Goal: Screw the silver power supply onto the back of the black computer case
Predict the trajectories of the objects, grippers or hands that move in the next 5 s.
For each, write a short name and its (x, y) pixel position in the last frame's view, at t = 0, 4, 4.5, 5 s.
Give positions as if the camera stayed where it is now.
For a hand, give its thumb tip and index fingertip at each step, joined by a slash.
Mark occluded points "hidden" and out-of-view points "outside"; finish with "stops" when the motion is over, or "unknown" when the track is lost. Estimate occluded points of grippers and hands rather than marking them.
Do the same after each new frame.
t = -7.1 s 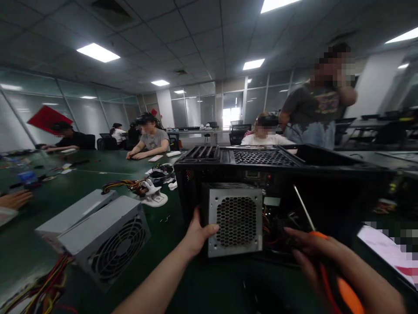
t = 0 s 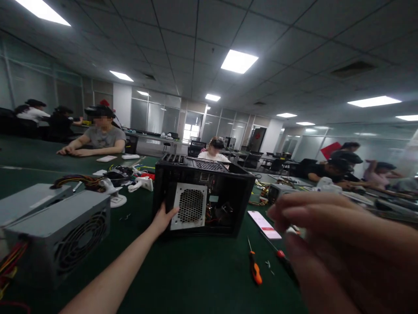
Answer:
silver power supply with honeycomb grille: (190, 206) (191, 255) (197, 259) (198, 264)
orange and black screwdriver: (254, 265) hidden hidden (252, 284)
left hand: (175, 204)/(172, 198) (176, 231)/(175, 219) (183, 243)/(174, 219) (180, 251)/(170, 228)

